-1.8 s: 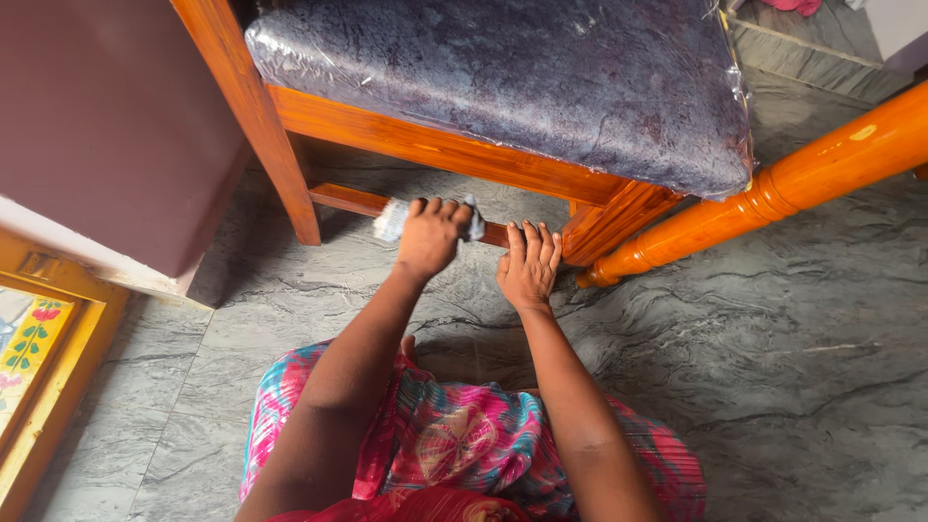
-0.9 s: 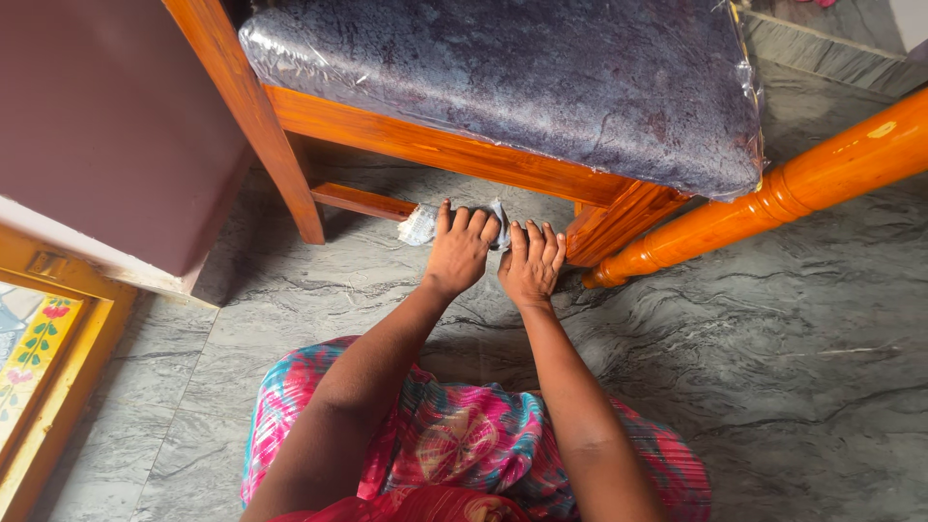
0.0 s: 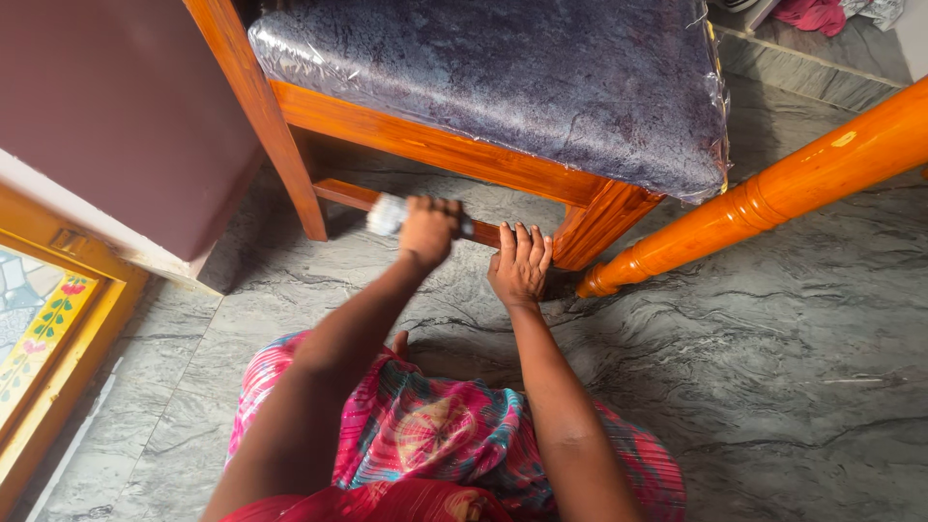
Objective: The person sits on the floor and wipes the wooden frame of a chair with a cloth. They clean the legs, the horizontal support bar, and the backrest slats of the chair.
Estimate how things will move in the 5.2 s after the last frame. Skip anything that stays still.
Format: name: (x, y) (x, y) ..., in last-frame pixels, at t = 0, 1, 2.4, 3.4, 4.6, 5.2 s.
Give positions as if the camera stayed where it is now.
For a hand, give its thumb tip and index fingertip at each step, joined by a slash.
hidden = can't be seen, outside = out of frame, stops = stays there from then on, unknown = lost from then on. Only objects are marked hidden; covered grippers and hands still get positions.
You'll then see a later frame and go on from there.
light blue cleaning cloth: (412, 218) (327, 187) (334, 197) (344, 203) (416, 217) (404, 209)
left hand: (447, 227)/(449, 206) (349, 186)/(350, 181) (383, 190)/(367, 173) (396, 199)/(376, 186) (456, 238)/(445, 195) (406, 214)/(421, 195)

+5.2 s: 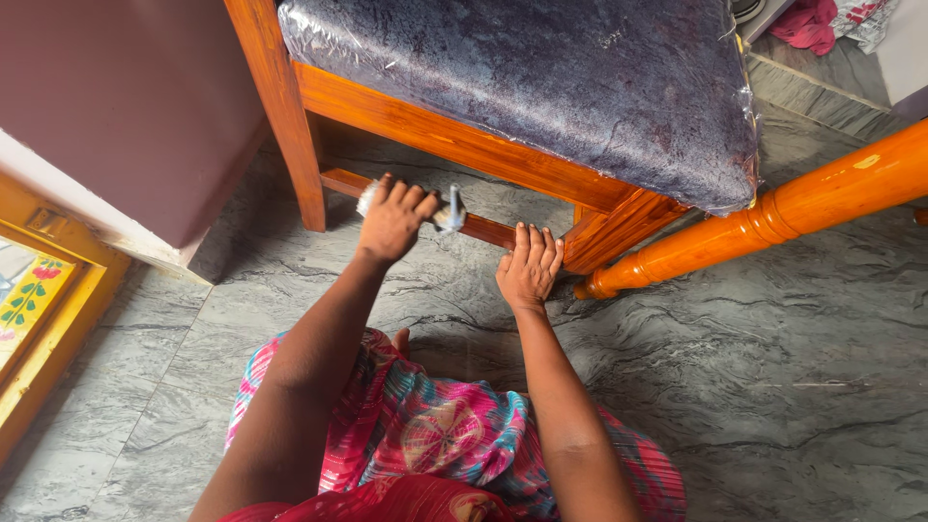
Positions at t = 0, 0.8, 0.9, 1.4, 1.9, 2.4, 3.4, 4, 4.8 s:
light blue cleaning cloth: (415, 206) (402, 206) (441, 222) (390, 196) (465, 218) (473, 220) (468, 234) (460, 212) (449, 230)
left hand: (416, 211)/(433, 192) (408, 212)/(414, 191) (450, 233)/(456, 203) (388, 201)/(392, 182) (462, 247)/(466, 185) (414, 194)/(406, 152) (414, 168)/(405, 149) (401, 167)/(392, 151) (489, 246)/(500, 208)
right hand: (517, 250)/(522, 223) (512, 249)/(520, 223) (510, 252)/(519, 222) (511, 253)/(521, 220) (489, 245)/(515, 207) (425, 223)/(435, 185) (452, 184)/(467, 219) (421, 212)/(436, 189) (477, 238)/(522, 198)

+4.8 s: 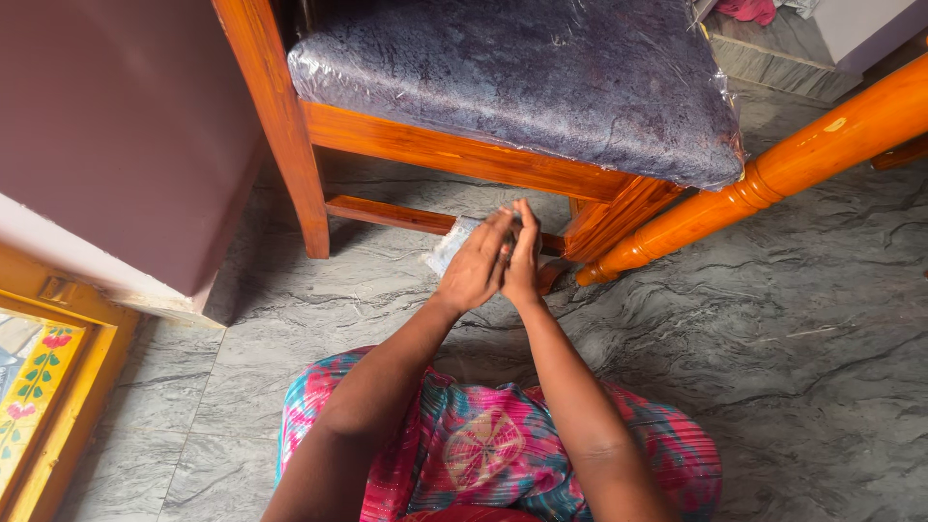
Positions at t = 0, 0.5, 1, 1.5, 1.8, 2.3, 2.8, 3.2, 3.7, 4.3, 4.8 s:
light blue cleaning cloth: (461, 244) (444, 247) (408, 235) (347, 203) (249, 150) (268, 141) (299, 197) (307, 232) (316, 173) (316, 200) (315, 222)
left hand: (504, 254)/(508, 215) (468, 239)/(461, 220) (442, 221)/(424, 215) (288, 204)/(305, 202) (266, 173)/(241, 142) (322, 156)/(276, 132) (340, 197)/(307, 189) (305, 223)/(302, 222) (347, 199)/(308, 166) (340, 209)/(330, 182) (329, 215)/(323, 207)
right hand: (487, 247)/(526, 202) (521, 240)/(519, 227) (520, 237)/(517, 225) (516, 242)/(514, 231) (448, 234)/(451, 218) (404, 226)/(414, 204) (412, 237)/(413, 204) (417, 238)/(414, 205) (419, 240)/(415, 203) (413, 239)/(413, 204) (408, 248)/(411, 204)

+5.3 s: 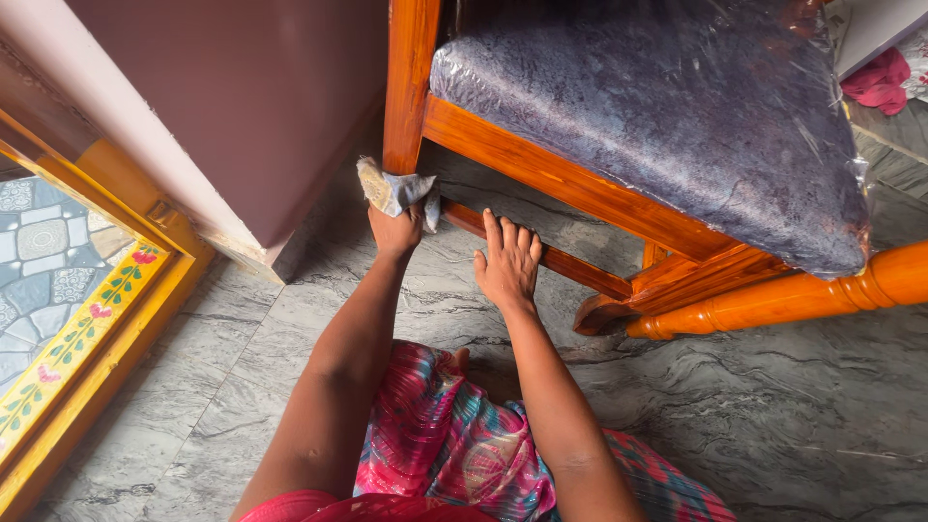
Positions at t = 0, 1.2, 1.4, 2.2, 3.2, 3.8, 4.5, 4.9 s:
light blue cleaning cloth: (396, 190) (572, 226) (481, 167) (536, 204) (577, 194) (683, 263) (672, 274) (653, 280)
left hand: (417, 194)/(409, 180) (565, 219)/(546, 161) (492, 142)/(432, 103) (542, 199)/(531, 140) (521, 190)/(518, 136) (539, 195)/(517, 151) (561, 257)/(554, 228) (559, 266)/(547, 236)
right hand: (477, 254)/(490, 212) (482, 255)/(494, 225) (482, 254)/(493, 218) (546, 221)/(552, 205) (515, 213)/(523, 178) (657, 258)/(697, 252) (645, 259)/(663, 254) (632, 276)/(661, 276)

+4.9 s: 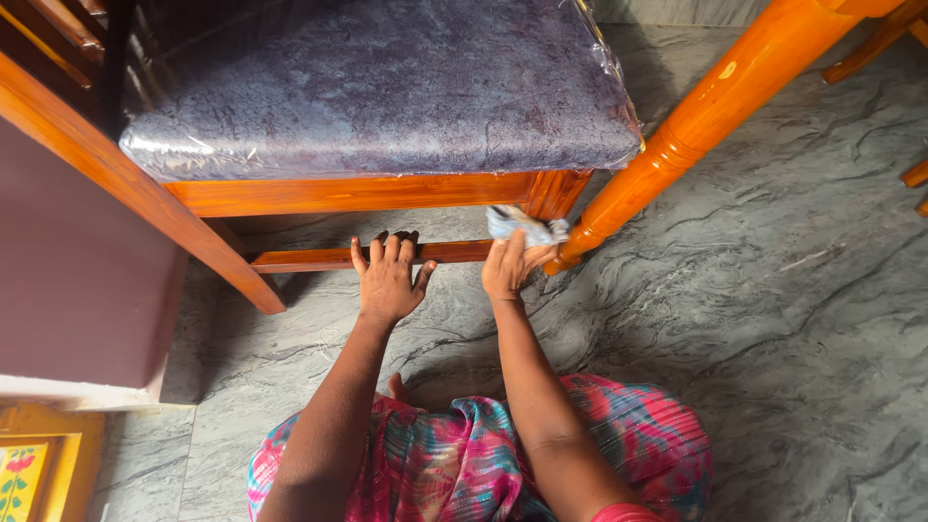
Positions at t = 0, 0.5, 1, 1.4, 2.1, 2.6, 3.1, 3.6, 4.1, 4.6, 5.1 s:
light blue cleaning cloth: (526, 226) (555, 239) (555, 251) (570, 239) (602, 213) (609, 187) (645, 187) (615, 102) (593, 57) (602, 54) (674, 146)
wooden chair with grey cushioned seat: (380, 110) (380, 110) (380, 110) (380, 110) (398, 104) (404, 119) (404, 130) (374, 127) (371, 118) (401, 106) (492, 123)
left hand: (433, 263)/(409, 241) (426, 271)/(414, 247) (397, 262)/(412, 246) (439, 271)/(418, 251) (149, 233)/(169, 202) (177, 231)/(198, 209) (172, 230)/(183, 209) (160, 230)/(196, 208) (192, 287)/(236, 280) (384, 320)/(370, 331) (484, 272)/(462, 282)
right hand: (507, 233)/(532, 219) (578, 177)/(555, 170) (584, 187)/(564, 176) (578, 174)/(552, 172) (553, 195)/(623, 207) (560, 174)/(619, 179) (615, 183)/(668, 176) (586, 118)/(627, 102) (584, 80)/(609, 58) (596, 81)/(622, 59) (646, 169)/(695, 122)

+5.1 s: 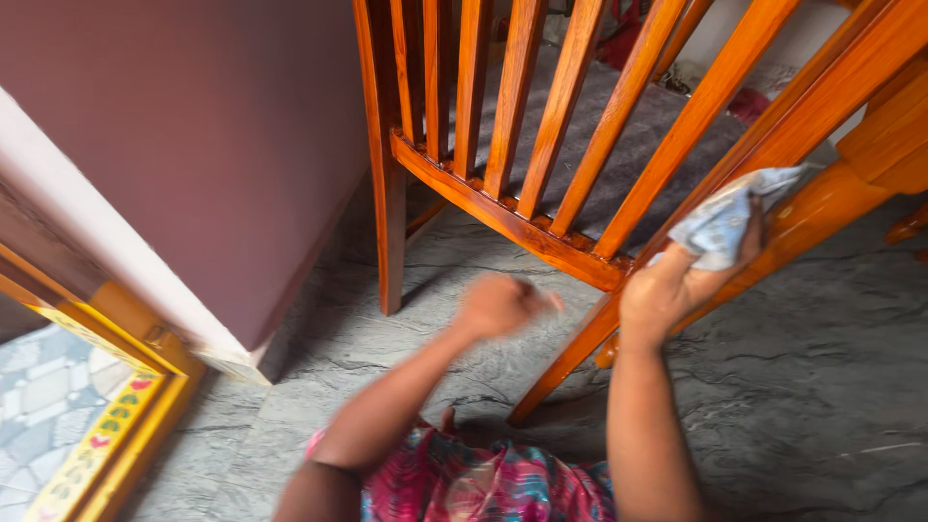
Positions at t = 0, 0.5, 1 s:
light blue cleaning cloth: (732, 215) (733, 213) (763, 130)
wooden chair with grey cushioned seat: (580, 167) (577, 158) (561, 133)
left hand: (546, 296)/(526, 302) (372, 39)/(385, 48) (380, 67)/(386, 94)
right hand: (703, 228)/(756, 198) (705, 226)/(763, 196) (734, 143)/(779, 123)

